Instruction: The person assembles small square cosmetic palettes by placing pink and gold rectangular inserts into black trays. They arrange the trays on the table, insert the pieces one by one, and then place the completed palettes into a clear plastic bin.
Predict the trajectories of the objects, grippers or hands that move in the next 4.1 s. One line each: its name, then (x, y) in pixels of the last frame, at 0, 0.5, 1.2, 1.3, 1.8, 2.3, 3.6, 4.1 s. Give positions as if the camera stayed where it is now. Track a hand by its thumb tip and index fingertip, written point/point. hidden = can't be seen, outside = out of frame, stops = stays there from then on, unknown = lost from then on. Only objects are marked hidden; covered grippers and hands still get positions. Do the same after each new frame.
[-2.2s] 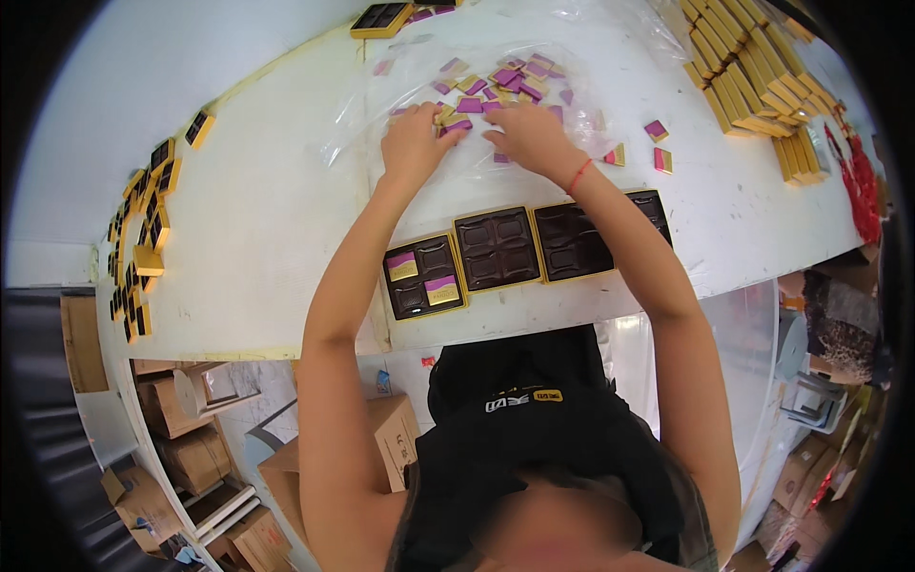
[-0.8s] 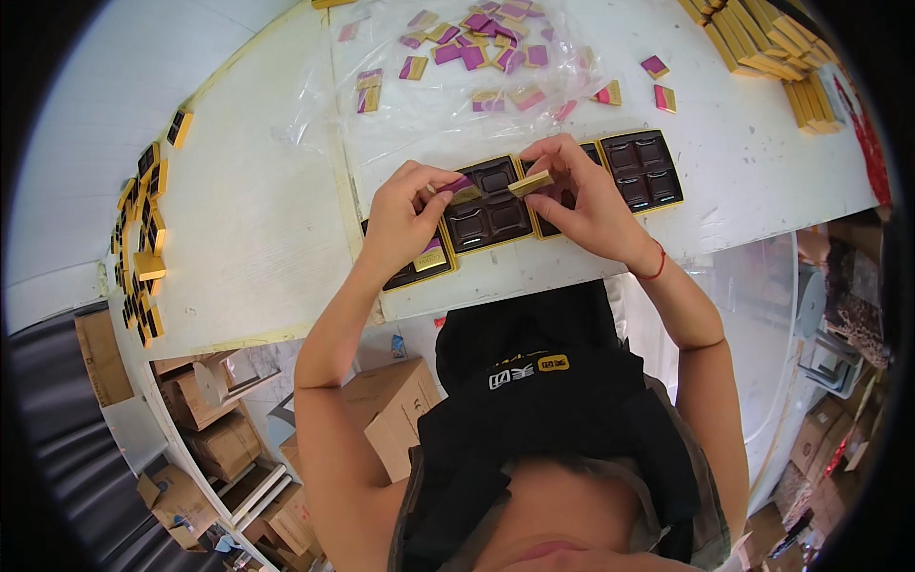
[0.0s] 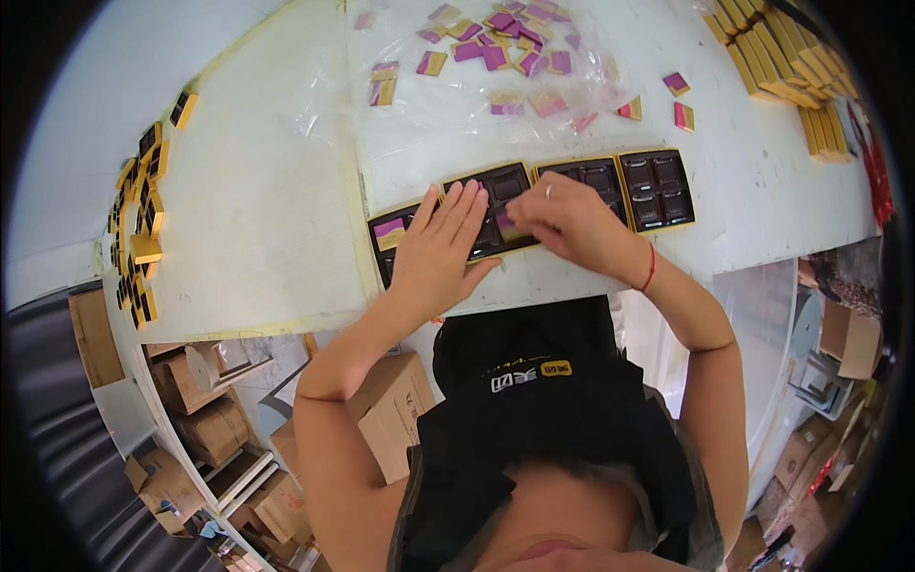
purple and gold insert: hidden hidden (555, 146) (569, 167) (560, 183) (573, 187) (564, 188) (564, 188)
purple and gold insert: hidden (486, 45) (625, 180) (626, 191) (627, 202) (603, 211) (609, 220) (609, 220)
purple and gold insert: (385, 71) (385, 71) (385, 71) (385, 71) (385, 71) (385, 71) (377, 84) (624, 187)
purple and gold insert: hidden hidden hidden hidden hidden hidden (555, 61) (688, 179)
left hand: (492, 261)/(485, 195) (447, 72)/(439, 64) (538, 137)/(550, 117) (552, 156)/(565, 136) (553, 183)/(565, 166) (567, 254)/(573, 176) (383, 99)/(380, 80) (609, 184)/(607, 171)
right hand: (526, 223)/(519, 215) (498, 64)/(488, 51) (633, 186)/(615, 192) (638, 203)/(617, 204) (635, 210)/(631, 184) (611, 217)/(601, 201) (534, 85)/(528, 72) (686, 199)/(689, 165)

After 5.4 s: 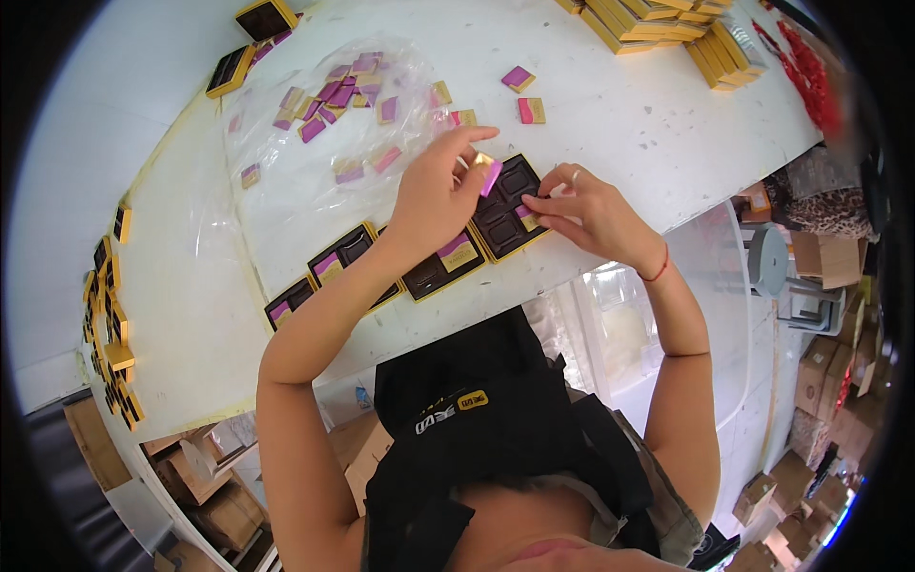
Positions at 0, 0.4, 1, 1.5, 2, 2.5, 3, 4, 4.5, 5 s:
pink and gold insert: (462, 122) (462, 122) (462, 122) (479, 151) (517, 207) (509, 212) stops
pink and gold insert: (532, 110) (532, 110) (532, 110) (556, 120) (542, 168) (532, 178) hidden hidden hidden (536, 177)
pink and gold insert: hidden hidden hidden hidden (418, 157) (418, 157) (418, 157) (398, 220) (396, 272) (425, 250)
pink and gold insert: hidden hidden hidden hidden (452, 126) (452, 126) (452, 126) (446, 192) (436, 217) (438, 218)
left hand: (487, 176)/(490, 153) (479, 179)/(486, 156) (483, 165)/(479, 140) (478, 149)/(490, 133) (505, 216)/(533, 196) (494, 265)/(512, 209) (493, 230)/(494, 195) (405, 239)/(398, 217) (399, 264)/(395, 252) (419, 260)/(419, 241)
right hand: (549, 224)/(531, 203) (548, 239)/(540, 205) (552, 201)/(548, 176) (544, 128)/(549, 118) (538, 172)/(539, 168) (540, 177)/(534, 166) (521, 164)/(507, 139) (458, 184)/(437, 174) (449, 217)/(432, 210) (453, 217)/(431, 207)

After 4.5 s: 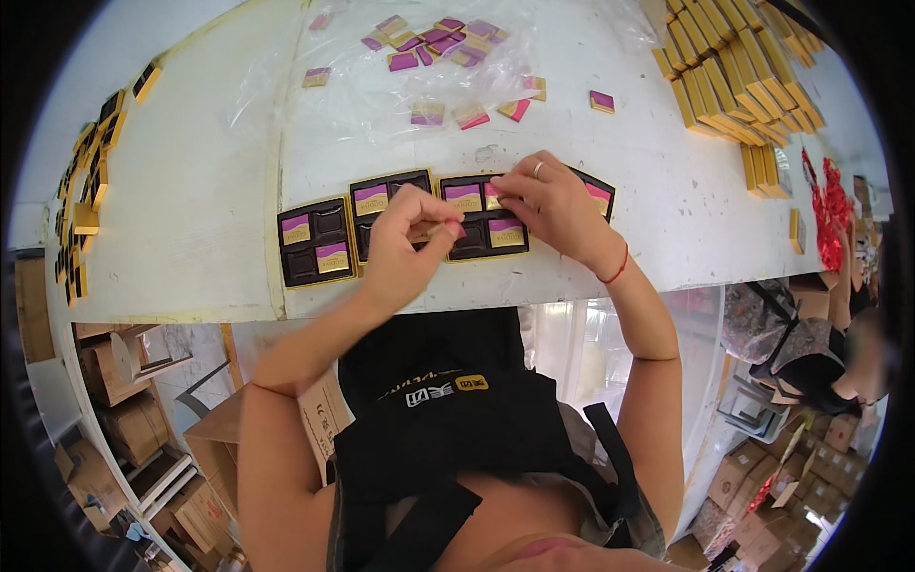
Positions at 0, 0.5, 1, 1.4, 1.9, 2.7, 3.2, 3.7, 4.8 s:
pink and gold insert: (443, 229) (478, 219) (479, 251) stops
pink and gold insert: (496, 194) (497, 196) (499, 210) (509, 211) stops
pink and gold insert: (470, 116) (470, 116) (470, 116) (478, 115) (400, 164) (388, 237) (384, 234) (383, 238) (372, 242)
pink and gold insert: (513, 109) (513, 109) (513, 109) (515, 105) (481, 152) (409, 193) (401, 195) hidden (403, 200)
left hand: (451, 222)/(452, 209) (469, 227)/(479, 209) (476, 276)/(483, 239) (471, 122)/(477, 95) (409, 155)/(419, 134) (389, 265)/(381, 223) (380, 261)/(380, 224) (375, 264)/(377, 231) (327, 46)/(302, 23)
right hand: (510, 200)/(499, 187) (513, 201)/(500, 184) (514, 218)/(509, 207) (513, 110)/(531, 101) (490, 150)/(485, 136) (446, 219)/(422, 206) (428, 221)/(399, 190) (399, 250)/(393, 187) (418, 234)/(420, 211)

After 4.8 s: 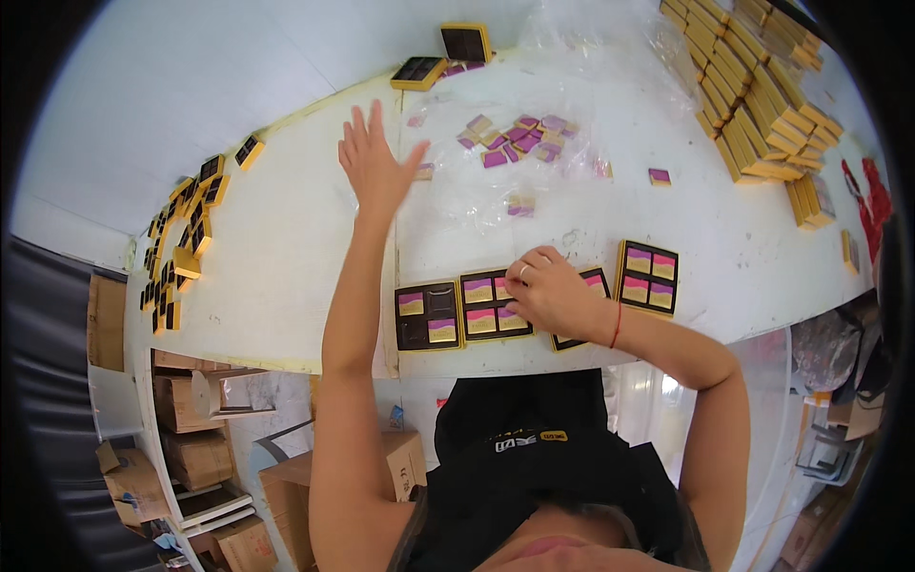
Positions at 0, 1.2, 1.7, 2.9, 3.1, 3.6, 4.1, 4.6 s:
black and gold square tray: (427, 316) (427, 316) (427, 316) (426, 323) (421, 320) (407, 316) (411, 292) (411, 292)
pink and gold insert: hidden (355, 255) (395, 324) (410, 335) (404, 334) hidden hidden hidden
pink and gold insert: (602, 169) (634, 166) (443, 286) (440, 304) (425, 303) hidden hidden hidden
clear plastic lid: hidden hidden hidden hidden hidden hidden (647, 420) (742, 375)
left hand: (424, 147)/(399, 125) (346, 242)/(340, 221) (397, 333)/(386, 310) (409, 347)/(408, 335) (391, 342)/(392, 321) (400, 348)/(393, 319) (477, 317)/(485, 289) (620, 313)/(639, 228)
right hand: (514, 310)/(515, 290) (631, 169)/(628, 158) (450, 283)/(443, 277) (480, 332)/(457, 309) (680, 350)/(689, 337) (643, 428)/(655, 427) (627, 435)/(641, 430) (741, 390)/(754, 375)

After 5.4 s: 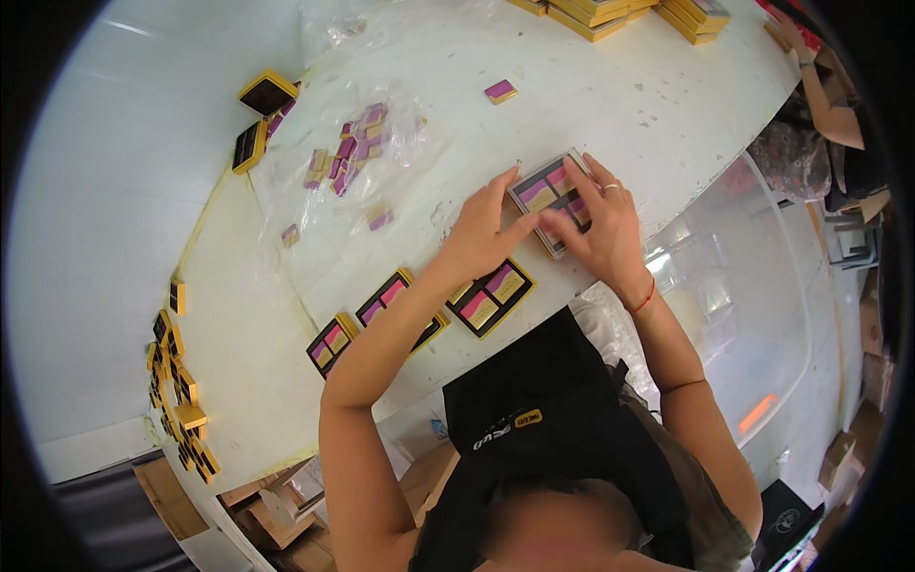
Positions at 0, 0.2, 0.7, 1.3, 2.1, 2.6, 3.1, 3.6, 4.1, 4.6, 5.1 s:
clear plastic lid: hidden hidden (683, 280) (671, 285) (483, 285) (490, 289) (484, 283) stops
clear plastic lid: hidden hidden hidden hidden hidden hidden hidden hidden (679, 317) (651, 313) (316, 353)
left hand: (541, 229)/(513, 165) (535, 217)/(521, 168) (488, 305)/(490, 252) (402, 332)/(390, 310) (501, 332)/(445, 266) (514, 343)/(454, 265) (340, 181)/(335, 166) (318, 204)/(320, 186) (501, 297)/(513, 269) (620, 369)/(651, 283) (345, 357)/(289, 327)
right hand: (558, 211)/(575, 165) (536, 243)/(560, 172) (680, 290)/(682, 292) (678, 295)/(681, 300) (533, 293)/(509, 286) (530, 319)/(484, 295) (697, 238)/(702, 221) (643, 338)/(679, 321) (685, 319)/(670, 319) (673, 301)/(651, 295) (614, 284)/(608, 261)

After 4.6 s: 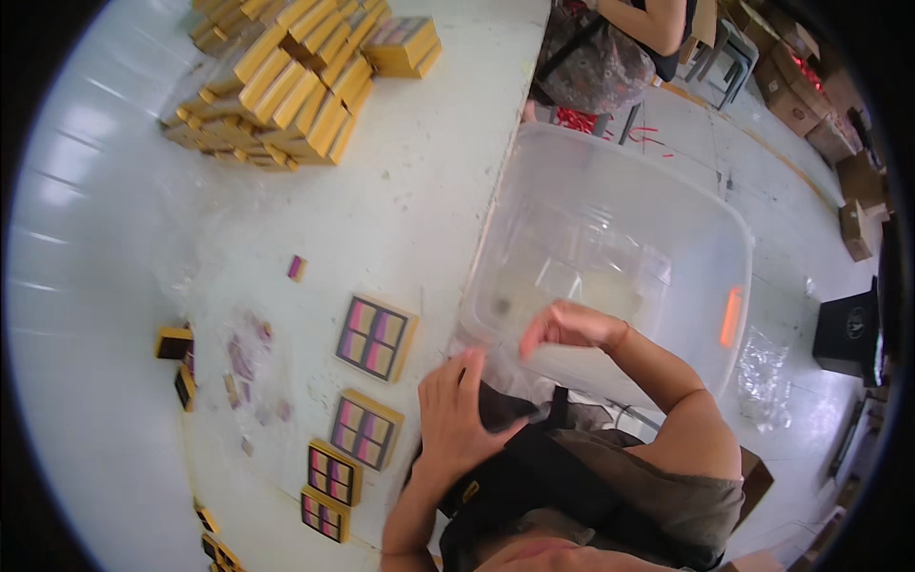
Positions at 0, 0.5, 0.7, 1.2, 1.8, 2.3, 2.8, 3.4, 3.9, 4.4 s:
black and gold square tray: (325, 515) (325, 515) (327, 515) (329, 509) (316, 505) (312, 517) (310, 518) (298, 523) stops
clear plastic lid: (500, 369) (312, 519) (327, 515) (329, 509) (311, 508) (304, 524) stops
clear plastic lid: hidden hidden hidden (527, 308) (468, 308) (329, 475) (333, 473) (332, 477) (342, 476) (338, 466)
left hand: (513, 424)/(470, 354) (328, 514)/(283, 510) (335, 511)/(298, 501) (327, 510)/(307, 500) (352, 514)/(295, 492) (354, 516)/(300, 495) (355, 513)/(300, 488) (368, 505)/(302, 476) (364, 500)/(307, 464) (363, 495)/(307, 460)
right hand: (538, 327)/(520, 333) (532, 312)/(513, 299) (527, 314)/(517, 304) (547, 322)/(544, 319) (491, 318)/(490, 266) (326, 459)/(300, 438) (369, 477)/(305, 473) (368, 481)/(303, 473) (373, 479)/(323, 469) (377, 461)/(299, 467)

